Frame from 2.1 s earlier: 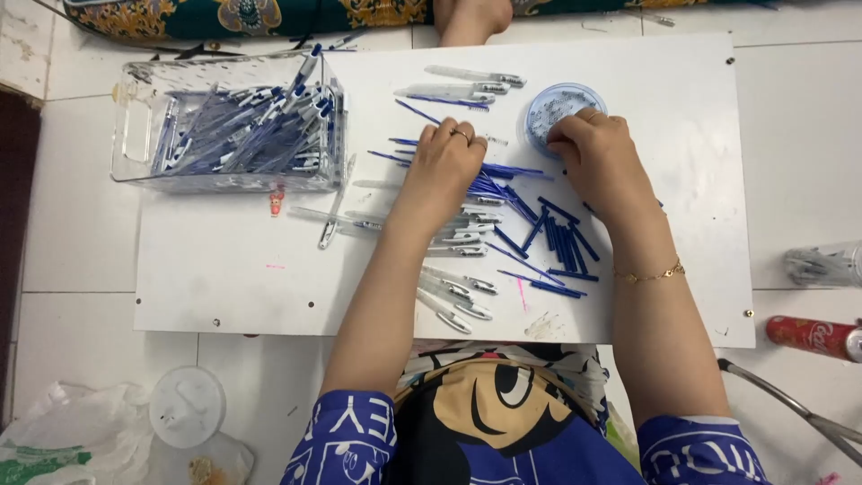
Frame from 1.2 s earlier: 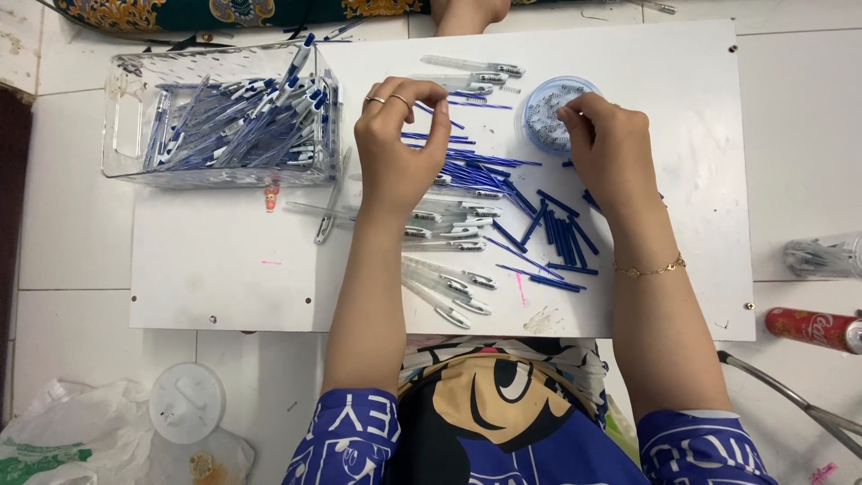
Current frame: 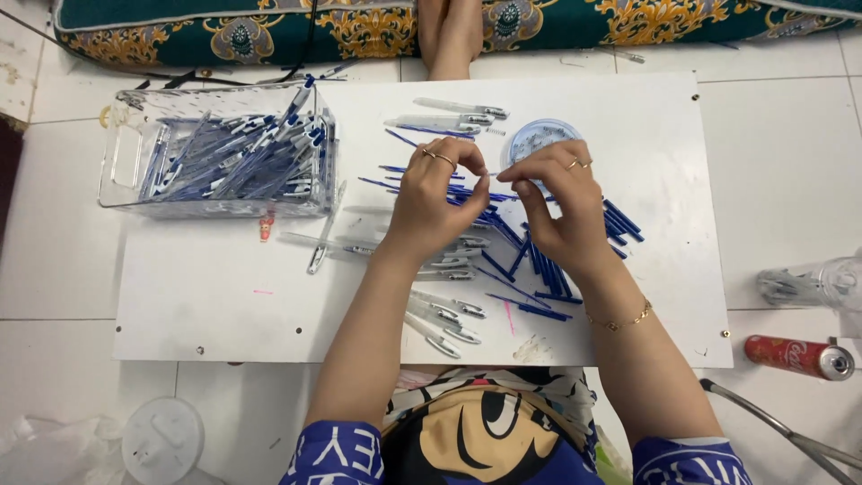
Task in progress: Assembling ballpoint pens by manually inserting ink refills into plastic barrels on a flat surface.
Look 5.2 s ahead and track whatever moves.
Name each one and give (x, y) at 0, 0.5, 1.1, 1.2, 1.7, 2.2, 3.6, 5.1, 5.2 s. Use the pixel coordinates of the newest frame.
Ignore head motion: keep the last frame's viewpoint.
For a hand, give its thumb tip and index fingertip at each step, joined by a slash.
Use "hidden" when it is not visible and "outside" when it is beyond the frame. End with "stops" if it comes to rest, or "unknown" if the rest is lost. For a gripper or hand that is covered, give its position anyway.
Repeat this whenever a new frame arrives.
thin blue ink refill: hidden hidden hidden hidden hidden hidden (474, 196) (542, 156) (541, 157)
left hand: (483, 174)/(486, 164) (496, 189)/(501, 173) (507, 188)/(509, 150) (511, 186)/(511, 146) (502, 184)/(502, 141) (500, 176)/(488, 129) (464, 209)/(469, 196) (480, 199)/(490, 193) (486, 201)/(491, 190)
right hand: (519, 171)/(501, 175) (502, 167)/(511, 168) (511, 170)/(512, 180) (511, 169)/(509, 179) (520, 163)/(517, 179) (513, 161)/(511, 171) (501, 180)/(501, 164) (540, 148)/(544, 143) (539, 151)/(546, 146)

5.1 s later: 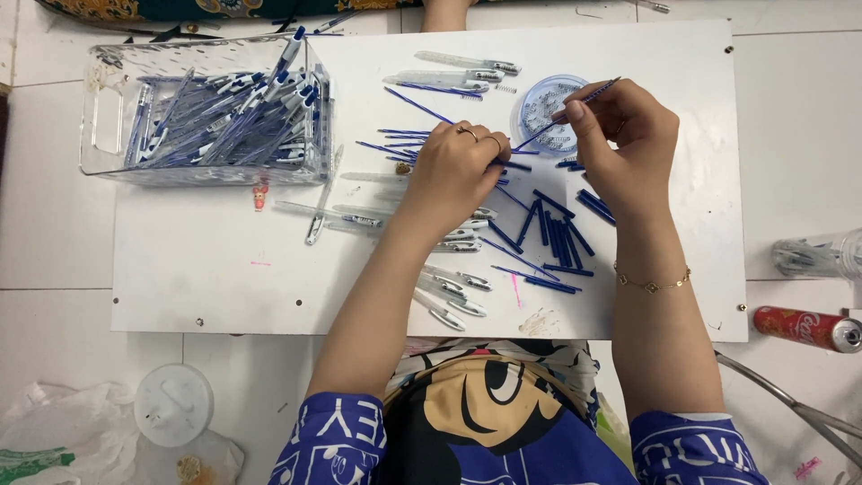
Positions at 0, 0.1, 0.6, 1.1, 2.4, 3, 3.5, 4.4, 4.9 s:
thin blue ink refill: (563, 117) (562, 118) (552, 132) (541, 136) (399, 47) (513, 88) (529, 104) (544, 112) (544, 121)
clear pen barrel: hidden hidden hidden hidden (445, 200) (675, 44) (673, 57) (591, 97) (573, 105)
dark blue pen plunger: hidden (495, 162) (494, 162) (493, 158) (445, 101) (475, 117) (486, 122) (500, 125) (483, 147)
left hand: (493, 165)/(504, 158) (499, 167)/(505, 154) (500, 162)/(508, 151) (497, 161)/(505, 150) (442, 93)/(439, 89) (477, 122)/(481, 106) (474, 126)/(480, 115) (489, 125)/(492, 118) (537, 162)/(507, 74)
right hand: (562, 108)/(568, 102) (562, 111)/(570, 106) (549, 121)/(551, 119) (541, 123)/(539, 121) (480, 203)/(474, 197) (641, 72)/(631, 70) (620, 77)/(617, 68) (542, 117)/(548, 105) (540, 127)/(538, 135)

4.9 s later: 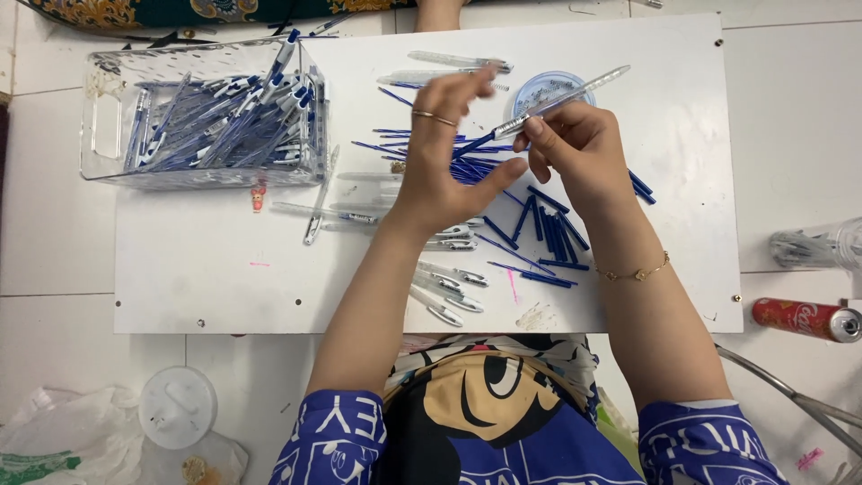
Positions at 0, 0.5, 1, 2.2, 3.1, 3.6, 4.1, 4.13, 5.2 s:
thin blue ink refill: (409, 102) (409, 102) (409, 102) (409, 102) (433, 109) (427, 119) (429, 119) (429, 118) (398, 133)
thin blue ink refill: (533, 117) (500, 131) (525, 113) (310, 63) hidden hidden hidden hidden hidden
clear pen barrel: (562, 100) (500, 131) (525, 113) (310, 63) hidden hidden hidden hidden hidden
dark blue pen plunger: (474, 144) (452, 188) (473, 166) hidden hidden hidden hidden hidden hidden
left hand: (527, 158)/(494, 71) (412, 163)/(430, 100) (465, 114)/(468, 99) (325, 95)/(319, 66) (430, 120)/(440, 109) (418, 112)/(437, 86) (423, 120)/(438, 102) (422, 120)/(436, 101) (388, 114)/(391, 101)
right hand: (530, 123)/(528, 131) (470, 183)/(480, 187) (493, 150)/(496, 157) (565, 126)/(555, 105) (573, 125)/(559, 106) (578, 120)/(561, 103) (555, 119)/(561, 111) (555, 117)/(562, 112) (555, 109)/(562, 105)

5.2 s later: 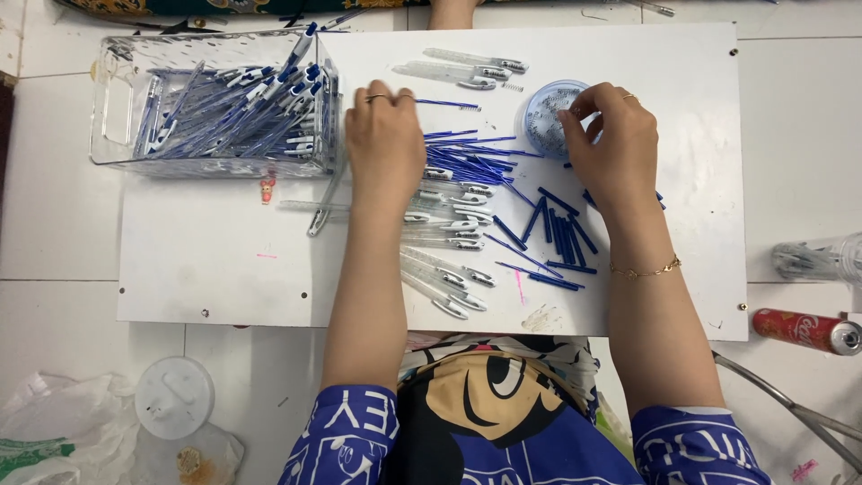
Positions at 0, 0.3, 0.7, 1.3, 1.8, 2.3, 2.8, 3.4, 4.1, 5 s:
thin blue ink refill: (408, 132) (400, 136) (428, 109) (507, 131) (508, 129) (510, 132) (533, 145) (541, 154) (553, 138) (548, 136)
dark blue pen plunger: hidden hidden hidden (511, 232) (511, 232) (511, 232) (511, 232) (510, 222) (501, 176) (506, 168)
left hand: (399, 113)/(402, 101) (408, 134)/(378, 136) (416, 116)/(415, 117) (483, 132)/(491, 126) (482, 131)/(490, 124) (491, 127)/(500, 126) (544, 183)/(520, 157) (498, 228)/(499, 216) (505, 179)/(507, 172) (506, 174)/(512, 162)
right hand: (566, 116)/(574, 112) (565, 119)/(570, 109) (566, 110)/(566, 108) (549, 114)/(544, 121) (540, 117)/(538, 123) (530, 130)/(525, 123) (562, 109)/(558, 110) (560, 106)/(563, 110) (587, 97)/(588, 94) (581, 104)/(581, 102)

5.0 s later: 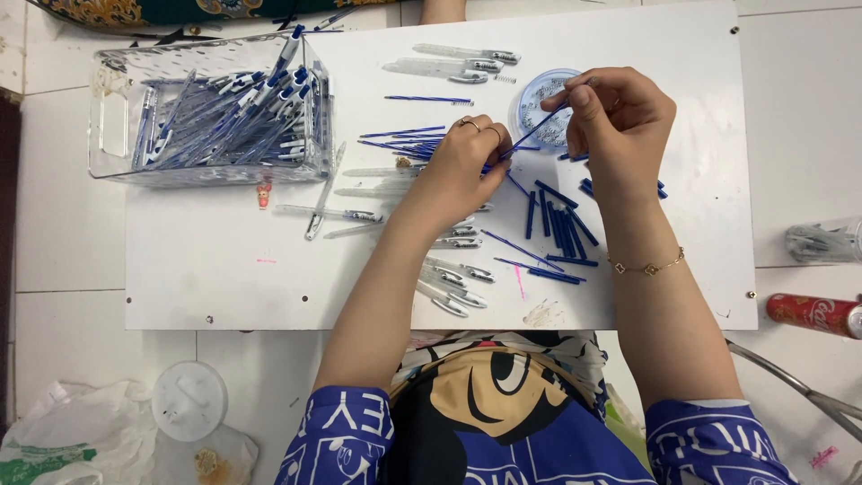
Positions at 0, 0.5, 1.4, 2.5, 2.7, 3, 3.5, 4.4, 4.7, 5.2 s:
thin blue ink refill: (541, 124) (544, 126) (524, 138) (419, 54) (422, 54) (417, 50) (455, 64) (512, 106) (512, 106) (535, 100)
dark blue pen plunger: (498, 159) (499, 159) (507, 152) (444, 113) (434, 104) (432, 98) (447, 107) (470, 122) (470, 120) (493, 122)
clear pen barrel: hidden hidden hidden (445, 195) (460, 199) (469, 175) (581, 52) (651, 54) (644, 55) (577, 79)
left hand: (501, 166)/(506, 153) (502, 163)/(507, 154) (509, 158)/(511, 147) (448, 100)/(440, 101) (442, 95)/(440, 89) (442, 90)/(437, 84) (446, 93)/(442, 78) (458, 126)/(471, 112) (456, 122)/(469, 112) (492, 122)/(495, 95)
right hand: (571, 89)/(572, 87) (569, 98)/(569, 93) (527, 118)/(526, 122) (487, 202)/(477, 189) (492, 196)/(491, 186) (508, 166)/(505, 155) (588, 82)/(602, 72) (583, 90)/(592, 69) (570, 91)/(585, 73) (520, 117)/(529, 95)

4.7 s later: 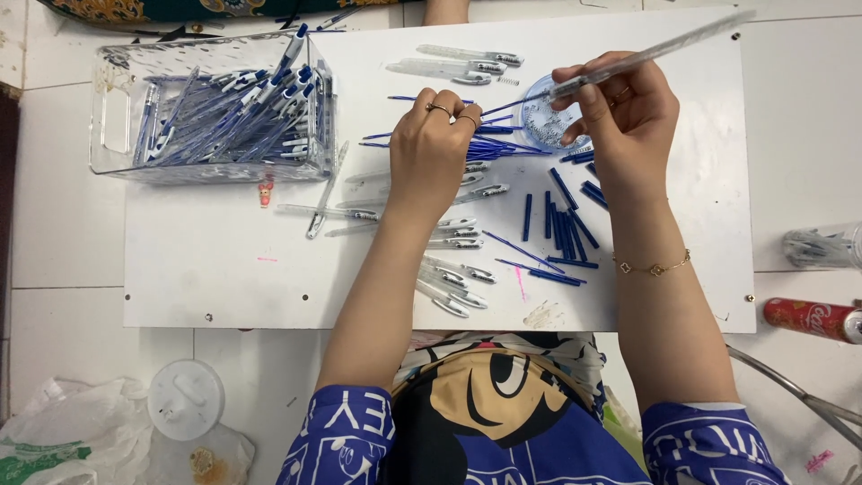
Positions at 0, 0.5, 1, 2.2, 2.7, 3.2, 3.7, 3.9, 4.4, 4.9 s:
thin blue ink refill: (516, 104) (540, 98) (560, 88) (579, 66) hidden hidden hidden hidden hidden hidden
dark blue pen plunger: (474, 117) (498, 119) (509, 112) (521, 124) (340, 64) hidden hidden hidden hidden hidden
clear pen barrel: (652, 53) (583, 76) (594, 69) (579, 66) (284, 74) hidden hidden hidden hidden hidden
thin blue ink refill: hidden hidden hidden hidden hidden hidden hidden hidden (452, 112) (464, 97)
left hand: (460, 119)/(473, 109) (497, 119)/(500, 92) (501, 112)/(466, 49) (515, 130)/(522, 159) (322, 57)/(352, 54) (343, 63)/(353, 55) (447, 128)/(448, 120) (440, 134)/(445, 130) (453, 111)/(453, 107) (448, 85)/(446, 77)
right hand: (576, 88)/(591, 70) (525, 114)/(534, 92) (554, 99)/(553, 79) (537, 118)/(526, 107) (519, 137)/(521, 125) (521, 130)/(526, 122) (558, 130)/(553, 105) (557, 134)/(549, 116) (559, 117)/(556, 109) (508, 149)/(521, 138)

